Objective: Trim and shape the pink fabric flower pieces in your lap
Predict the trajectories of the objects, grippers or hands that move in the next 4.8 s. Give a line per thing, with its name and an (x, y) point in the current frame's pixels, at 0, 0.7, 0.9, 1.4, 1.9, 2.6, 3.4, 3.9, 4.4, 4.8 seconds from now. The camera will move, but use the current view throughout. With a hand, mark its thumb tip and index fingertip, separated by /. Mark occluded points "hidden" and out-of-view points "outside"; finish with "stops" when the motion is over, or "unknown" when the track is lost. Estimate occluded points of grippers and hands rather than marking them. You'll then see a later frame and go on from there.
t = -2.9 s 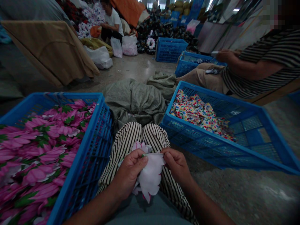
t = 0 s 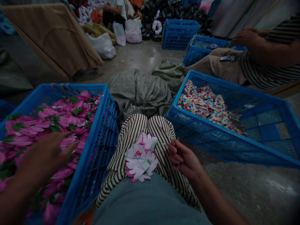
pink and white fabric flower piece: (140, 164) (155, 140) (152, 146) (155, 148) (155, 154) (157, 153) (157, 151) (158, 155) stops
small metal thread snips: (175, 148) (177, 141) (172, 143) (170, 139) (169, 137) (184, 148) (180, 148) (179, 148) (174, 147) (171, 148)
left hand: (83, 143)/(79, 138) (145, 136)/(143, 140) (149, 134)/(148, 138) (154, 134)/(152, 137) (158, 145)/(159, 143) (158, 143)/(159, 143) (156, 140)/(157, 139) (160, 143)/(159, 144) (159, 140)/(158, 141) (162, 143)/(161, 144)
right hand: (174, 141)/(175, 147) (170, 139)/(168, 146) (170, 141)/(163, 142) (163, 144)/(160, 142) (161, 138)/(162, 141) (172, 153)/(172, 154) (188, 136)/(188, 140) (170, 144)/(170, 150) (173, 153)/(169, 144) (170, 154)/(165, 142)

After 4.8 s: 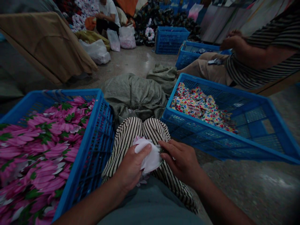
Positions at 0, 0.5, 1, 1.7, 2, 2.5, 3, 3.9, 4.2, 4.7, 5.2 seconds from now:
pink and white fabric flower piece: (151, 157) (152, 155) (152, 155) (152, 154) (150, 153) (148, 151) (141, 155) (142, 145) (146, 154) (147, 144) (149, 140)
small metal thread snips: (163, 149) (173, 150) (169, 150) (175, 146) hidden hidden hidden (166, 141) (159, 138) (163, 137) hidden
left hand: (154, 145)/(153, 146) (153, 145)/(152, 144) (153, 146)/(149, 138) (151, 145)/(151, 139) (150, 141)/(156, 137) (145, 138)/(152, 134) (144, 142)/(150, 136) (141, 137)/(144, 134) (145, 144)/(151, 140) (151, 150)/(151, 143) (141, 145)/(140, 142)
right hand: (162, 155)/(157, 144) (170, 153)/(167, 146) (166, 155)/(163, 153) (180, 138)/(170, 142) (167, 144)/(161, 144) (165, 149)/(160, 147) (163, 145)/(158, 146) (167, 137)/(160, 137) (157, 136)/(152, 147) (153, 141)/(158, 142) (160, 136)/(163, 140)

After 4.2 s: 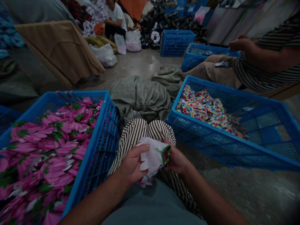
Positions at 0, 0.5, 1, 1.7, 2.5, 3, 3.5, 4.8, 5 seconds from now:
pink and white fabric flower piece: (153, 156) (154, 146) (156, 142) (156, 150) (155, 149) (148, 140) hidden hidden hidden
pink and white fabric flower piece: hidden hidden hidden hidden hidden hidden (145, 166) (149, 143) (148, 145)
left hand: (152, 145)/(158, 142) (157, 152)/(157, 145) (148, 146)/(147, 143) (156, 147)/(153, 142) (152, 154)/(164, 140) (145, 145)/(150, 133) (75, 124)/(68, 120) (142, 142)/(140, 138) (148, 158)/(145, 140)
right hand: (163, 138)/(158, 149) (159, 143)/(164, 144) (167, 138)/(169, 143) (170, 152)/(171, 157) (157, 150)/(156, 149) (157, 140)/(155, 140) (174, 141)/(172, 140) (161, 141)/(162, 142) (161, 142)/(162, 138)

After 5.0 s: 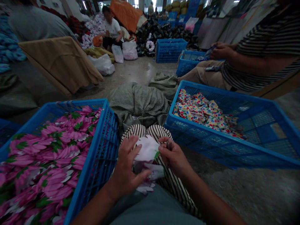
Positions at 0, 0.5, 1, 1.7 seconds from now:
pink and white fabric flower piece: (147, 150) (149, 164) (147, 168) (147, 173)
left hand: (147, 164)/(143, 145) (147, 151)/(148, 156) (147, 152)/(150, 157) (150, 154)/(152, 160)
right hand: (158, 146)/(160, 143) (162, 150)/(160, 143) (163, 143)/(164, 150) (162, 147)/(162, 152)

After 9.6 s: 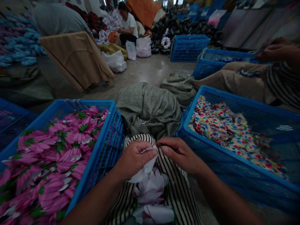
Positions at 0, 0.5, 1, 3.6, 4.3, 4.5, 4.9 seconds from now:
pink and white fabric flower piece: (146, 165) (149, 161) (145, 145) (152, 146) hidden hidden hidden
pink and white fabric flower piece: (156, 214) (156, 214) (156, 214) (156, 214) (156, 214) (156, 214) (168, 200)
small metal thread snips: hidden hidden (172, 145) hidden (181, 144) (181, 144) (176, 146)
left hand: (159, 151)/(152, 161) (161, 159)/(155, 167) (140, 127)/(146, 132) unknown
right hand: (161, 149)/(155, 153) (161, 152)/(164, 164) (167, 148)/(167, 155) (167, 135)/(170, 152) (178, 140)/(179, 147) (177, 141)/(178, 148) (179, 143)/(179, 150)

